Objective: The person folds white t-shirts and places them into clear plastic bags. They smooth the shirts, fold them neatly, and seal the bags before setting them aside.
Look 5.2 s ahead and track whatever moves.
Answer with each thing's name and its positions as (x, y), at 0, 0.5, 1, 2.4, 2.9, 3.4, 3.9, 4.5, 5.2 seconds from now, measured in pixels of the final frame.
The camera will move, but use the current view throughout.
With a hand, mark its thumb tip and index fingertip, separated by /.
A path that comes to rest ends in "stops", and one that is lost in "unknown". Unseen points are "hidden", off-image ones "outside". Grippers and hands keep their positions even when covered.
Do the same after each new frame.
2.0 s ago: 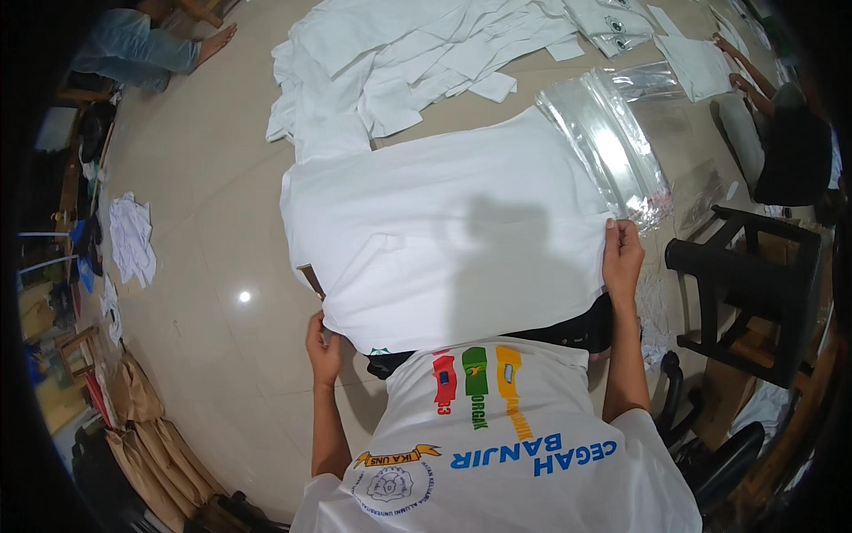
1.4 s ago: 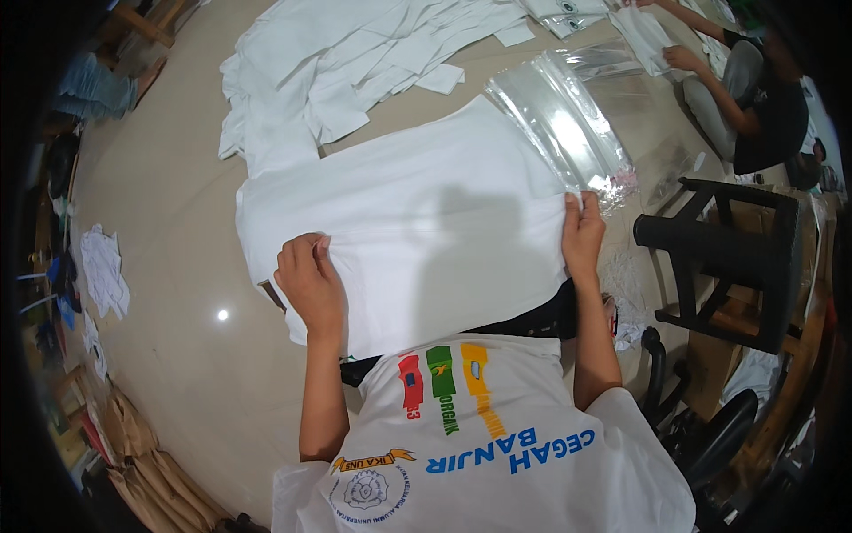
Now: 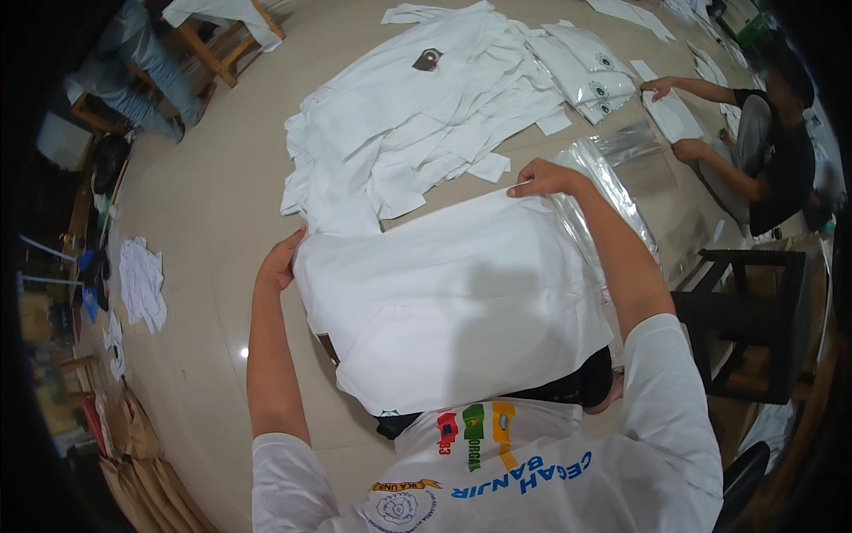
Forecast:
white t-shirt with green logo: (446, 300) (448, 281) (468, 319) (469, 320) (485, 322) (492, 319) (498, 322) (459, 330) (436, 333)
left hand: (305, 222)/(318, 238) (257, 239)/(261, 232) (283, 302)/(292, 309) (275, 327)/(286, 318) (367, 289)/(357, 272) (424, 267)/(416, 269) (478, 249)/(462, 261) (335, 233)/(319, 228) (289, 232)/(310, 235)
right hand: (513, 195)/(528, 195) (592, 189)/(595, 185) (611, 278)/(610, 269) (608, 275)/(607, 265) (598, 269)/(593, 260) (560, 223)/(557, 225) (566, 251)/(569, 225) (551, 227)/(556, 210) (339, 251)/(351, 250)

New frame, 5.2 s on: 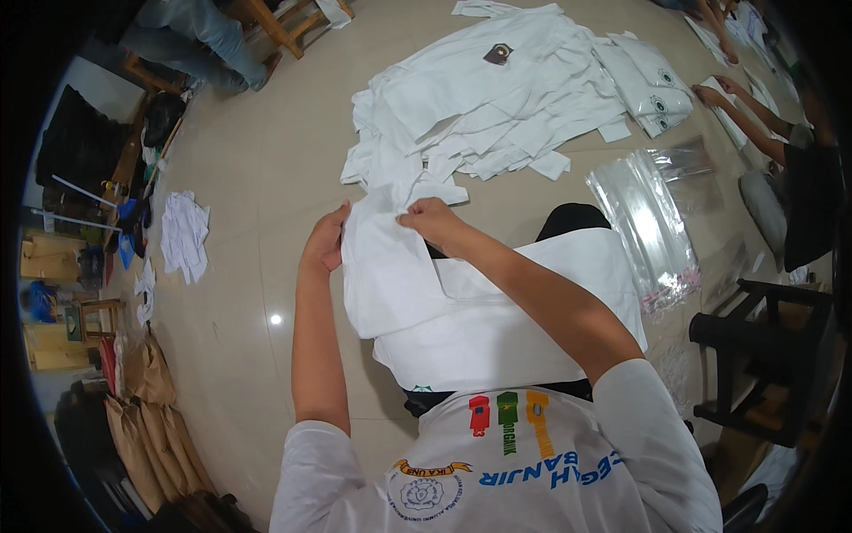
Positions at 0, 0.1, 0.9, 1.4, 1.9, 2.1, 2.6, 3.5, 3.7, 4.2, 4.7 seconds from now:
white t-shirt with green logo: (479, 317) (477, 318) (488, 310) (486, 314) (490, 320) (490, 321) (489, 318) (496, 316) (495, 315) (523, 307) (527, 307)
left hand: (348, 199)/(369, 205) (343, 202)/(365, 204) (368, 345)/(365, 331) (361, 357)/(364, 359) (343, 290)/(338, 287) (344, 281)/(338, 277) (318, 283)/(314, 280) (339, 260)/(341, 262) (344, 257)/(346, 261) (476, 324)/(477, 304) (474, 316)/(484, 307)
right hand: (397, 223)/(408, 224) (396, 222)/(404, 216) (436, 359)/(451, 310) (447, 368)/(452, 316) (469, 251)/(468, 237) (470, 248)/(477, 247) (473, 245)/(480, 248) (467, 251)/(482, 251) (484, 248)/(498, 244) (627, 300)/(626, 287) (629, 301)/(632, 294)

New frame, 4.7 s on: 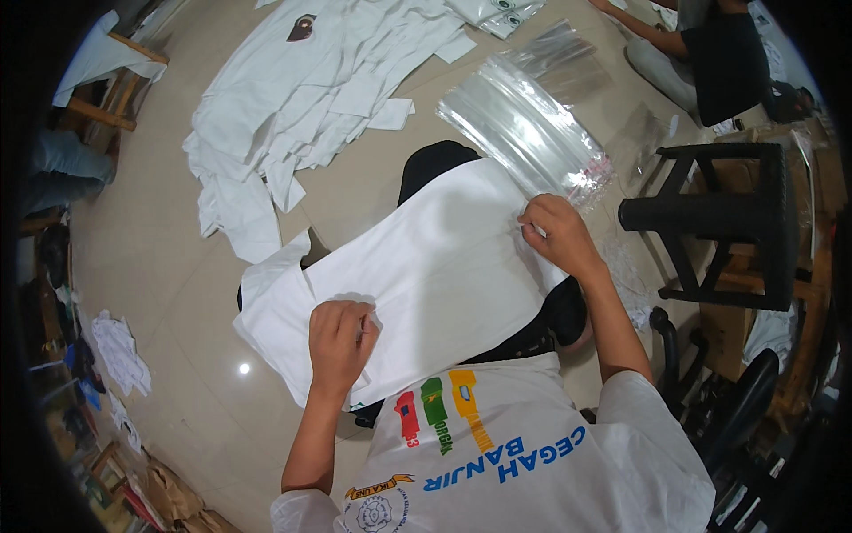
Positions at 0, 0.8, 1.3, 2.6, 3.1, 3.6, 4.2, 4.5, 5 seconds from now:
white t-shirt with green logo: (413, 286) (390, 302) (395, 302) (376, 308) (385, 308) (388, 308) stops
left hand: (364, 319)/(366, 309) (239, 296)/(235, 297) (238, 296)/(240, 301) (285, 383)/(273, 369) (305, 398)/(301, 390) (268, 353)/(253, 347) (237, 311)/(243, 315) (236, 295)/(245, 303) (254, 323)/(243, 308)
right hand: (531, 227)/(532, 220) (487, 175)/(491, 144) (282, 257)/(293, 231) (334, 374)/(314, 318) (368, 388)/(340, 331) (315, 317)/(298, 293) (279, 273)/(280, 264) (276, 263)/(279, 254) (282, 306)/(273, 278)

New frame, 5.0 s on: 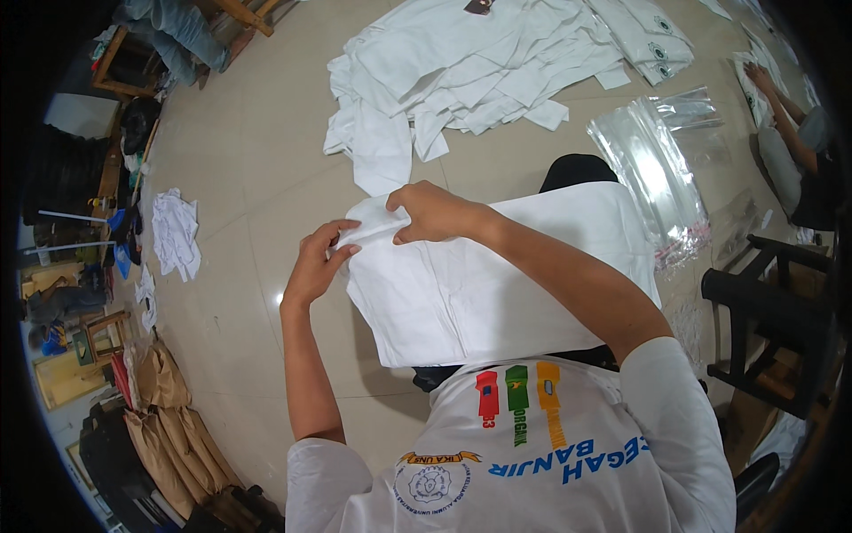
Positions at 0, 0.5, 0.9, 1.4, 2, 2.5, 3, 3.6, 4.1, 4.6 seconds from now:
white t-shirt with green logo: (499, 286) (499, 295) (499, 283) (484, 277) (504, 279) (531, 276) (550, 269) (555, 272) (568, 272) (556, 274)
left hand: (358, 248)/(351, 231) (330, 306)/(320, 296) (352, 229)/(348, 228) (355, 219)/(354, 229) (334, 213)/(336, 212) (442, 212)/(434, 205) (511, 183)/(498, 175) (624, 199)/(614, 190) (612, 184)/(619, 189) (598, 180)/(593, 172)
right hand: (397, 242)/(395, 214) (390, 296)/(375, 286) (377, 232)/(387, 219) (393, 210)/(419, 207) (426, 191)/(453, 189) (616, 174)/(614, 179) (664, 218)/(660, 225) (642, 294)/(631, 294) (633, 316)/(634, 296) (619, 344)/(621, 320)

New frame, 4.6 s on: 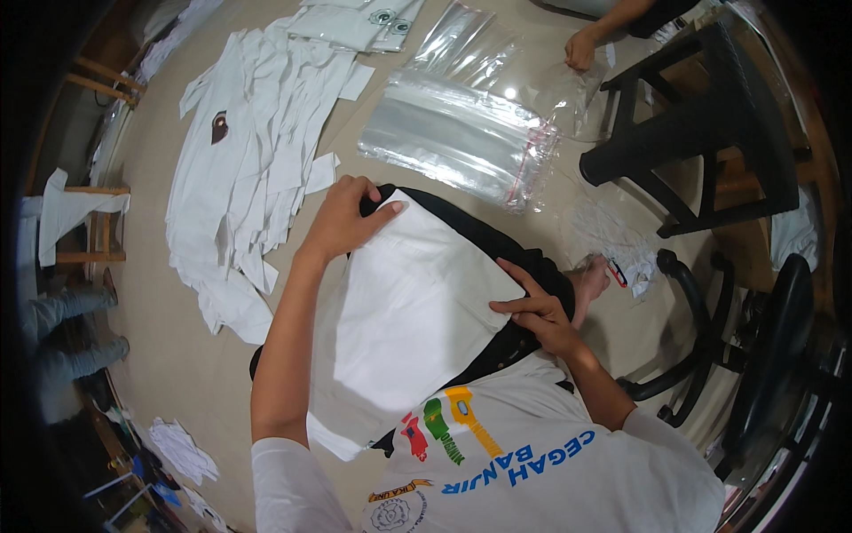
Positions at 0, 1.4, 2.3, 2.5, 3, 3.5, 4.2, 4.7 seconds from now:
white t-shirt with green logo: (399, 320) (396, 317) (288, 277) (277, 349) (317, 369) (312, 379) (372, 307) (416, 288)
left hand: (381, 204)/(373, 201) (405, 213)/(376, 213) (200, 161)/(207, 144) (193, 297)/(189, 286) (297, 400)/(285, 396) (284, 411)/(276, 402) (274, 291)/(272, 282) (384, 360)/(371, 361)
right hand: (516, 322)/(493, 306) (501, 294)/(501, 265) (334, 137)/(334, 130) (314, 266)/(302, 242) (369, 441)/(347, 441) (353, 427)/(333, 433) (420, 217)/(415, 199) (512, 272)/(511, 285)

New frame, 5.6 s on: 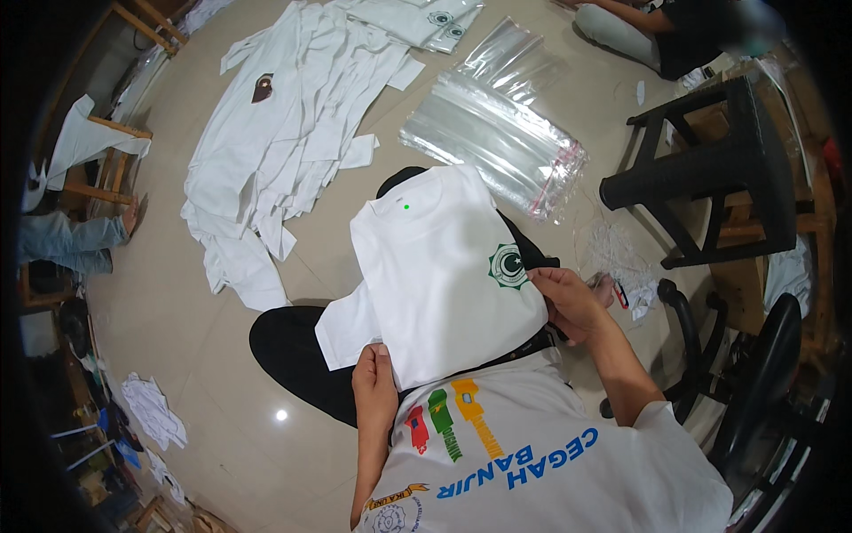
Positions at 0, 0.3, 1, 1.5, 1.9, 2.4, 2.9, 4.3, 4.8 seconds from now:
left hand: (380, 348)/(393, 354) (383, 347)/(393, 359) (389, 354)/(380, 352) (386, 353)/(365, 335) (439, 318)/(401, 288) (381, 227)/(363, 222) (369, 251)/(369, 266) (404, 281)/(383, 259) (370, 266)/(381, 272)
right hand: (529, 273)/(514, 281) (530, 268)/(515, 278) (527, 287)/(536, 286) (530, 294)/(541, 260) (474, 309)/(480, 256) (443, 208)/(455, 175) (491, 241)/(502, 251) (431, 289)/(422, 247) (493, 239)/(499, 250)

